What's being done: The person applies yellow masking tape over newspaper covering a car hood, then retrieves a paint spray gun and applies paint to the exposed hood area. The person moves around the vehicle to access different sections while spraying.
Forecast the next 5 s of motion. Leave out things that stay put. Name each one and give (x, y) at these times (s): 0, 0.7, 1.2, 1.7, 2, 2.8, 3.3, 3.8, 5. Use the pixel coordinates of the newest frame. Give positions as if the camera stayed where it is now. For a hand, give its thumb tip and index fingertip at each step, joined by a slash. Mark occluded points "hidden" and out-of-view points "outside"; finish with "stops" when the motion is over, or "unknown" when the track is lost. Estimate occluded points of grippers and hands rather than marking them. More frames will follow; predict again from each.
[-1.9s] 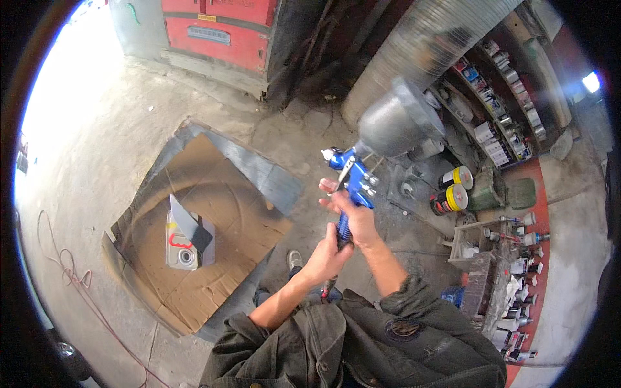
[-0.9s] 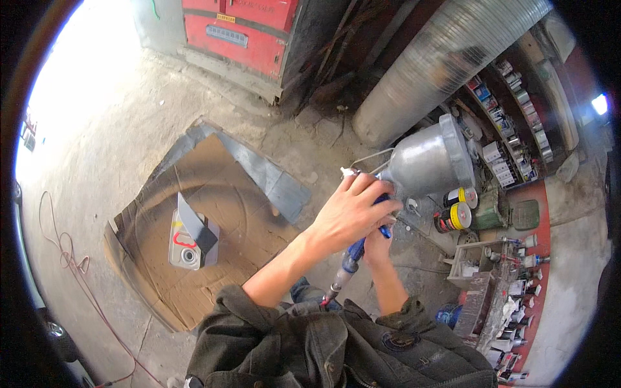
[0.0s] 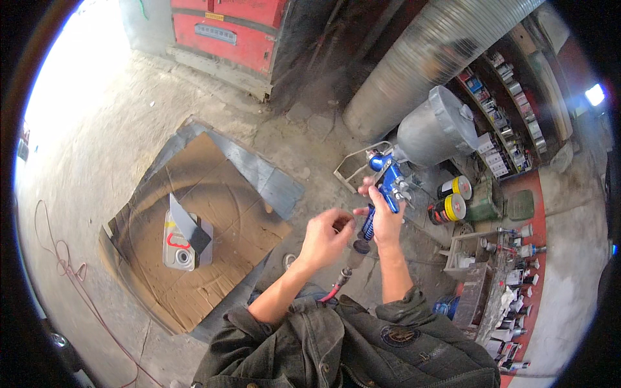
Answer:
blue paint spray gun with grey cup: (396, 167) (393, 165) (400, 167) (403, 167) (394, 165) (327, 199) (298, 197) (279, 192) (236, 163)
red air hose: (330, 294) (326, 292) (331, 295) (335, 292) (331, 294) (304, 318) (309, 310) (327, 268) (298, 262)
left hand: (358, 224)/(352, 220) (355, 209)/(350, 208) (363, 238)/(366, 234) (367, 239)/(368, 233) (365, 238)/(364, 232) (190, 281)/(176, 277) (173, 292)/(171, 285) (284, 369)/(287, 368) (302, 364)/(304, 361)
right hand: (373, 185)/(370, 181) (371, 181)/(371, 176) (379, 185)/(377, 185) (382, 185)/(378, 186) (374, 184)/(371, 180) (333, 235)/(318, 226) (309, 228)/(297, 220) (300, 212)/(288, 209) (254, 186)/(247, 185)

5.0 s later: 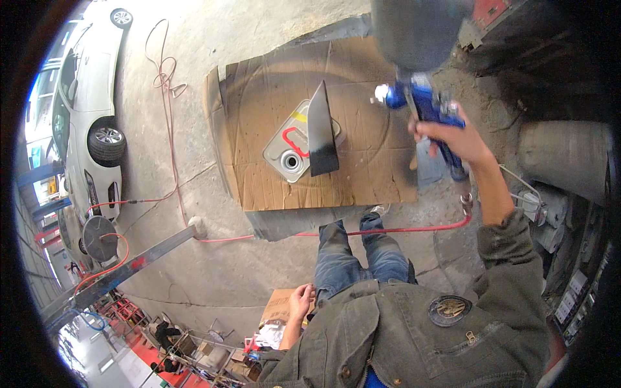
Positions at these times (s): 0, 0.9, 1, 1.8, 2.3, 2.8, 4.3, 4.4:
blue paint spray gun with grey cup: (417, 92) (448, 216) (421, 234) (333, 270) (272, 109) (267, 87) outside outside
red air hose: (398, 230) (320, 308) (318, 287) (261, 263) (221, 199) (207, 171) (295, 287) (298, 292)
left hand: (309, 286)/(313, 285) (319, 288)/(320, 268) (316, 298)/(322, 278) (250, 268)/(250, 264) (212, 219)/(215, 220) (200, 194)/(203, 194) (267, 270)/(269, 266) (270, 275)/(272, 271)
right hand: (419, 129)/(413, 121) (415, 229)/(424, 206) (387, 241)/(400, 218) (308, 256)/(317, 251) (249, 112)/(256, 112) (240, 91)/(272, 87) outside/(398, 384) outside/(406, 386)

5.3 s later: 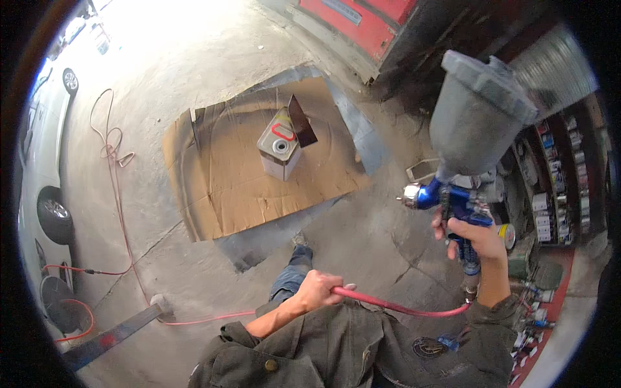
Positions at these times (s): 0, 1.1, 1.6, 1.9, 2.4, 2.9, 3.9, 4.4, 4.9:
blue paint spray gun with grey cup: (450, 186) (256, 75) (306, 90) (323, 58) (323, 73) (362, 96) (145, 372) outside hidden
red air hose: (388, 305) (410, 181) (428, 188) (412, 183) (415, 186) (383, 239) (244, 375) outside outside
left hand: (352, 289)/(332, 292) (386, 215)/(377, 225) (395, 216)/(384, 225) (387, 223)/(381, 231) (390, 223)/(383, 231) (384, 237)/(373, 248) (243, 374)/(249, 378) outside outside
right hand: (452, 220)/(442, 208) (273, 87)/(281, 84) (332, 99)/(331, 103) (332, 73)/(331, 75) (336, 88)/(337, 91) (379, 106)/(365, 107) (161, 379)/(159, 377) outside unknown

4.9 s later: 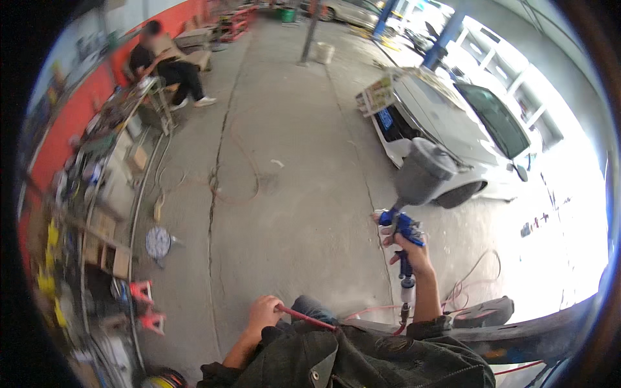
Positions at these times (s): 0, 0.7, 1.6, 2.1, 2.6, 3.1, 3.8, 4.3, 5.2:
blue paint spray gun with grey cup: (405, 217) (391, 84) (387, 65) (384, 50) (380, 55) (376, 57) (368, 62) (366, 64) (362, 68)
red air hose: (306, 318) (291, 161) (337, 66) (347, 47) (354, 45) (365, 45) (368, 59) (368, 62) (365, 67)
left hand: (286, 311)/(282, 306) (288, 161)/(288, 160) (307, 67)/(305, 68) (319, 48)/(318, 49) (351, 47)/(352, 48) (363, 58)/(367, 61) (383, 76)/(388, 77) (377, 79)/(383, 82) (379, 83)/(384, 85)
right hand: (398, 233)/(392, 226) (386, 88)/(383, 89) (382, 65)/(383, 67) (380, 50)/(380, 51) (376, 54)/(377, 57) (374, 55)/(374, 57) (368, 60)/(368, 62) (367, 62)/(367, 64) (363, 65)/(362, 68)

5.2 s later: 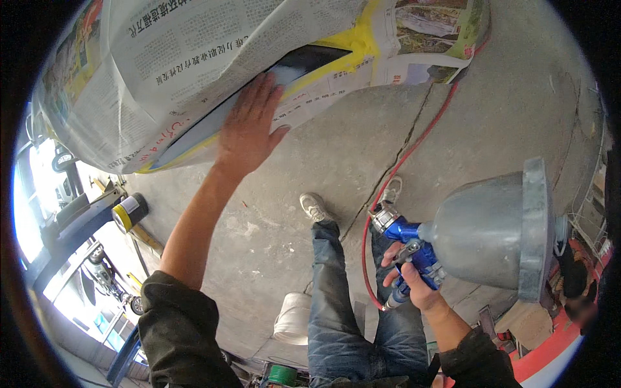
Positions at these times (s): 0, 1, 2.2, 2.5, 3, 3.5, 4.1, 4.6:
blue paint spray gun with grey cup: (423, 242) (422, 255) (314, 324) (286, 338) (278, 330) (254, 332) (138, 295) (143, 285)
red air hose: (365, 257) (369, 279) (253, 328) (239, 334) (224, 323) (210, 329) (173, 328) (177, 327)
left hand: (285, 129)/(282, 84) (315, 124)/(310, 75) (186, 207)/(161, 178) (174, 215)/(145, 191) (285, 361)/(294, 348) (278, 362)/(284, 350) (242, 321)/(249, 308) (252, 315)/(263, 307)
right hand: (403, 265)/(392, 252) (400, 279)/(391, 264) (297, 343)/(294, 317) (274, 350)/(272, 324) (250, 355)/(251, 330) (225, 357)/(227, 333) (151, 309)/(156, 292) (155, 300)/(159, 283)

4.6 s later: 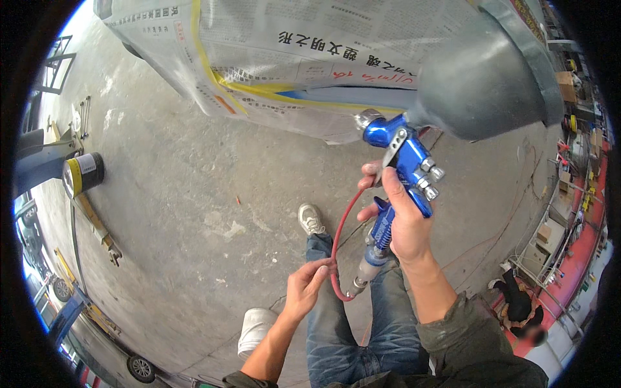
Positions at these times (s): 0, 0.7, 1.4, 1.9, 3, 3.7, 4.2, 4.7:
blue paint spray gun with grey cup: (409, 144) (398, 146) (409, 144) (438, 150) (505, 144) (450, 145) (426, 140) (426, 141)
red air hose: (337, 238) (340, 234) (353, 228) (370, 226) (412, 204) (386, 220) (346, 211) (325, 240)
left hand: (324, 267)/(331, 260) (331, 269)/(337, 264) (340, 266)/(344, 261) (346, 265)/(349, 261) (370, 262)/(370, 259) (354, 267)/(357, 263) (389, 235)/(393, 224) (305, 165)/(311, 166)
right hand: (387, 171)/(372, 163) (384, 172)/(366, 167) (396, 168)/(378, 167) (422, 172)/(405, 166) (495, 155)/(486, 151) (433, 165)/(419, 162) (409, 169)/(397, 165) (412, 168)/(399, 161)

